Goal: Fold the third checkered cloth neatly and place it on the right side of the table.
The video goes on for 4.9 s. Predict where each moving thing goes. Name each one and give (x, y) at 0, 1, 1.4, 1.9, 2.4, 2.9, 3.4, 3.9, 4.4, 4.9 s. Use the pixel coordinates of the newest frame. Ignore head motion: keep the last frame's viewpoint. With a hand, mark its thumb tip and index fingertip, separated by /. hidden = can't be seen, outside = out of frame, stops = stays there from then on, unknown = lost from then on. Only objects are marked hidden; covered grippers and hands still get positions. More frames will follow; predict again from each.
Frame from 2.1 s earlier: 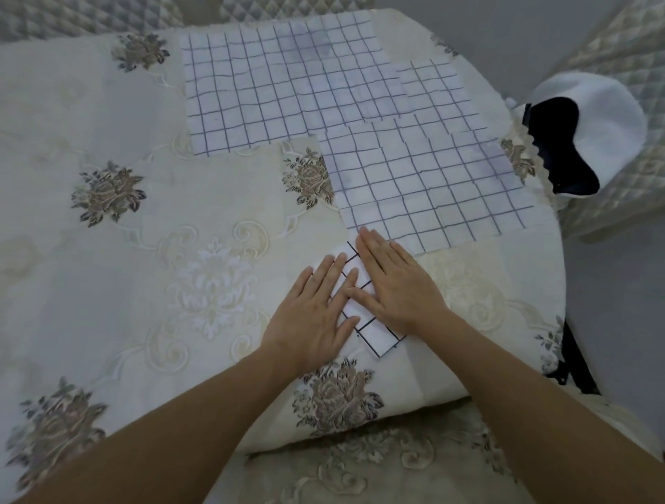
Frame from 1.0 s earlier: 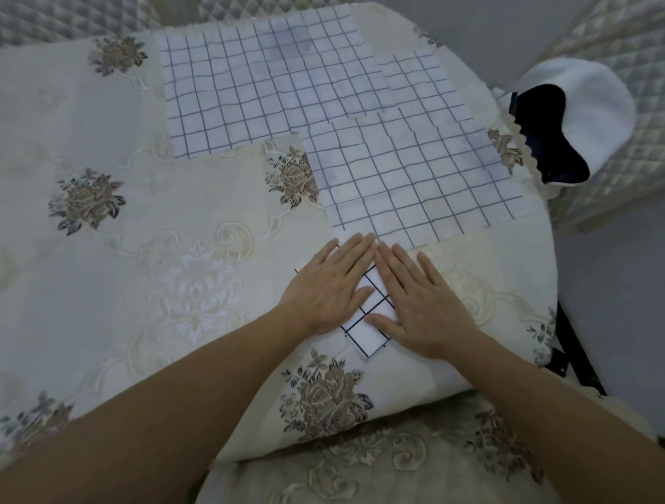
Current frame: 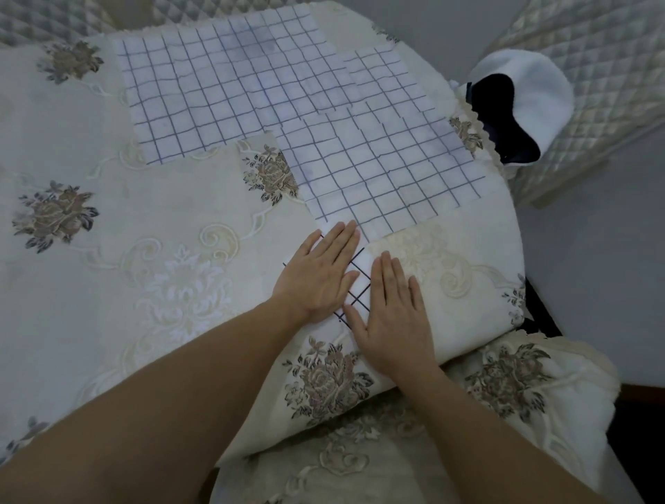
small folded white checkered cloth: (341, 287) (357, 275) (344, 280) (348, 279) (349, 275) (351, 270) (345, 252) (349, 274) (340, 307) outside
left hand: (355, 269)/(354, 230) (344, 261)/(305, 228) (351, 294)/(315, 267) (350, 283)/(304, 263) (337, 310)/(299, 285) (331, 306)/(301, 286) (294, 258)/(316, 260) (289, 275)/(311, 300) (275, 311)/(306, 342) outside
right hand: (350, 303)/(382, 262) (398, 280)/(396, 272) (344, 282)/(332, 246) (351, 276)/(338, 233) (364, 248)/(373, 251) (360, 246)/(365, 256) (367, 230)/(360, 241) (367, 236)/(365, 269) (356, 250)/(363, 291) (276, 462)/(332, 478)

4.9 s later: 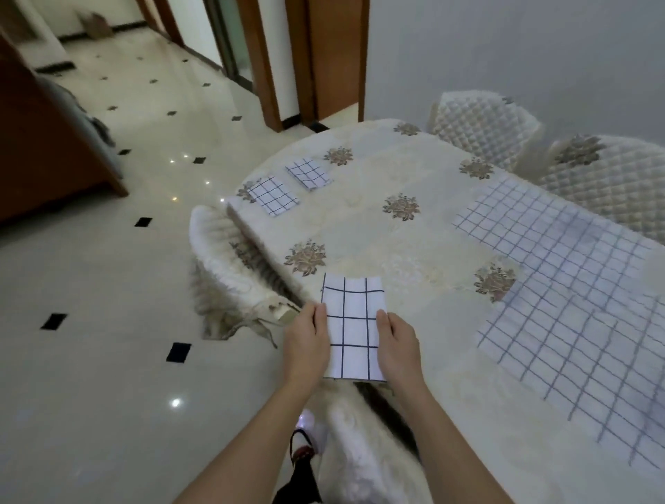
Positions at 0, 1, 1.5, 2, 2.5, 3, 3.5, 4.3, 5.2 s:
small folded white checkered cloth: (353, 326) (76, 275) (60, 219) (91, 147) (134, 114) (166, 76) (229, 65) (311, 44) (345, 50)
left hand: (321, 306)/(322, 330) (33, 276)/(42, 290) (29, 215)/(37, 228) (66, 140)/(73, 152) (122, 111)/(125, 121) (170, 83)/(169, 91) (237, 75)/(234, 83) (322, 66)/(319, 72) (362, 96)/(356, 94)
right hand: (380, 312)/(382, 339) (97, 252)/(104, 270) (83, 204)/(87, 218) (108, 136)/(110, 145) (154, 114)/(153, 121) (192, 88)/(186, 94) (252, 85)/(245, 89) (331, 76)/(322, 79) (346, 107)/(338, 105)

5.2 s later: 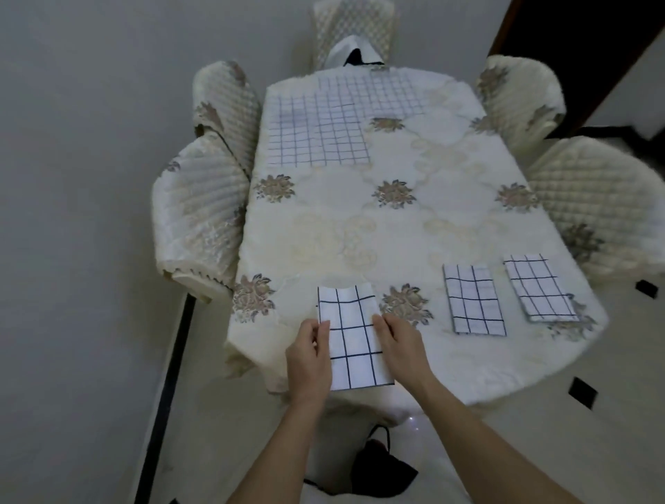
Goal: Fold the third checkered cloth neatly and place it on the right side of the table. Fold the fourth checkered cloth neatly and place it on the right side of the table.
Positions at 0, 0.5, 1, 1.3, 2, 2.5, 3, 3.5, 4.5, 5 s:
small folded white checkered cloth: (353, 337) (403, 312) (403, 309) (403, 309) (400, 287) stops
left hand: (324, 324)/(327, 340) (381, 303)/(382, 311) (384, 299)/(382, 303) (376, 302)/(372, 304) (368, 230)/(354, 215) (361, 172)/(341, 148) (263, 208)/(239, 191) (98, 258)/(72, 248) (41, 174)/(36, 159) (104, 106)/(105, 98)
right hand: (376, 318)/(382, 342) (425, 297)/(427, 309) (423, 297)/(422, 300) (428, 304)/(431, 299) (396, 224)/(398, 208) (387, 183)/(391, 165) (298, 201)/(295, 173) (146, 245)/(139, 220) (79, 155)/(89, 138) (138, 104)/(148, 96)

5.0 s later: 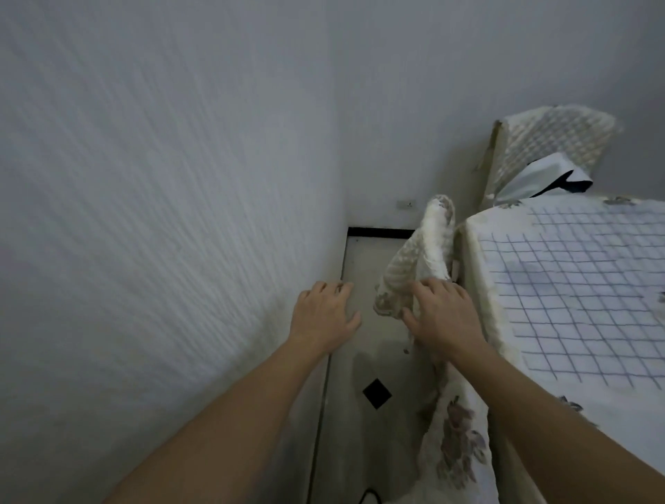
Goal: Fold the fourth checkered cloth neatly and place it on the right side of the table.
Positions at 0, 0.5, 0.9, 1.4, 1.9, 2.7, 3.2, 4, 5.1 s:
white checkered cloth with stain: (580, 307) (580, 307) (580, 307) (580, 307) (580, 307) (580, 307) (580, 307) (556, 301) (550, 305)
left hand: (359, 312)/(347, 287) (376, 233)/(370, 217) (397, 193)/(393, 180) (468, 162)/(469, 152) (539, 213)/(549, 213) (491, 266)/(517, 269) (490, 261)/(495, 269) (488, 246)/(490, 259) (566, 237)/(561, 243)
right hand: (406, 312)/(412, 294) (414, 241)/(419, 228) (436, 213)/(443, 202) (485, 189)/(495, 183) (565, 253)/(588, 252) (501, 299)/(536, 305) (502, 305)/(527, 308) (510, 309)/(516, 311) (607, 313)/(610, 320)

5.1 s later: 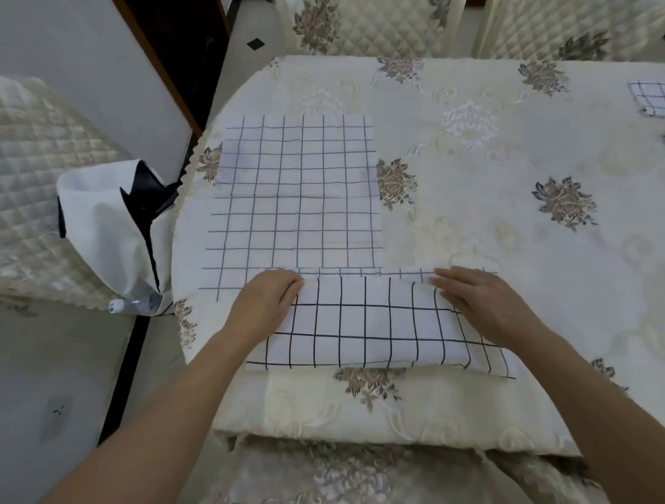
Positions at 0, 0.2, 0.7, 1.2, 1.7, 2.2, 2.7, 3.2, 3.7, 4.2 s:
white checkered cloth with stain: (378, 320) (377, 311) (375, 307) (382, 317) (383, 311) (381, 310) (384, 315) (386, 316) (390, 310) (386, 309)
left hand: (297, 283)/(299, 288) (296, 271)/(295, 272) (334, 330)/(330, 308) (403, 387)/(411, 348) (411, 372)/(414, 334) (411, 373)/(414, 335) (450, 373)/(443, 324) (455, 373)/(445, 324) (363, 309)/(354, 273) (354, 330)/(340, 289)
right hand: (443, 295)/(434, 284) (437, 279)/(426, 269) (470, 291)/(465, 270) (506, 289)/(507, 287) (497, 275)/(499, 279) (493, 259)/(495, 267) (503, 343)/(508, 344) (525, 327)/(522, 332) (427, 297)/(439, 263) (375, 303)/(389, 269)

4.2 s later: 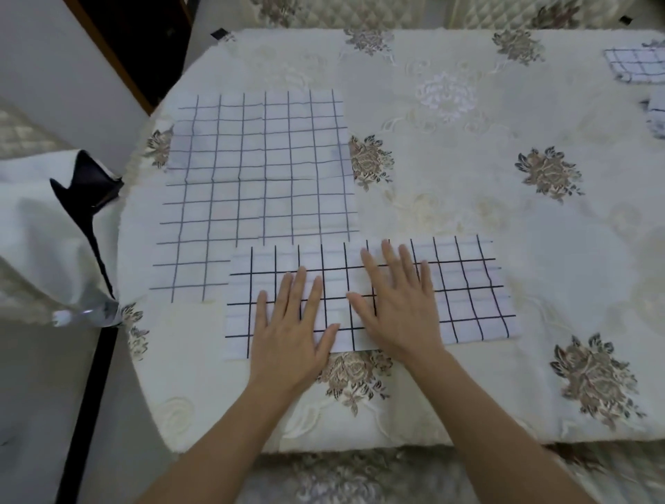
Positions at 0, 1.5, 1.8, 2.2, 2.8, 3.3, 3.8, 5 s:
white checkered cloth with stain: (366, 296) (365, 297) (378, 308) (382, 309) (440, 313) (482, 305) (433, 319) (391, 319)
left hand: (333, 324)/(315, 279) (385, 287)/(382, 254) (479, 287)/(497, 274) (484, 283)/(507, 275) (539, 277)/(548, 268) (597, 237)/(600, 239) (471, 256)/(480, 254) (384, 324)/(380, 285)
right hand: (353, 292)/(368, 253) (504, 299)/(528, 273) (502, 313)/(516, 307) (492, 292)/(520, 299) (570, 291)/(574, 302) (623, 276)/(628, 305) (515, 322)/(502, 310) (418, 311)/(425, 285)

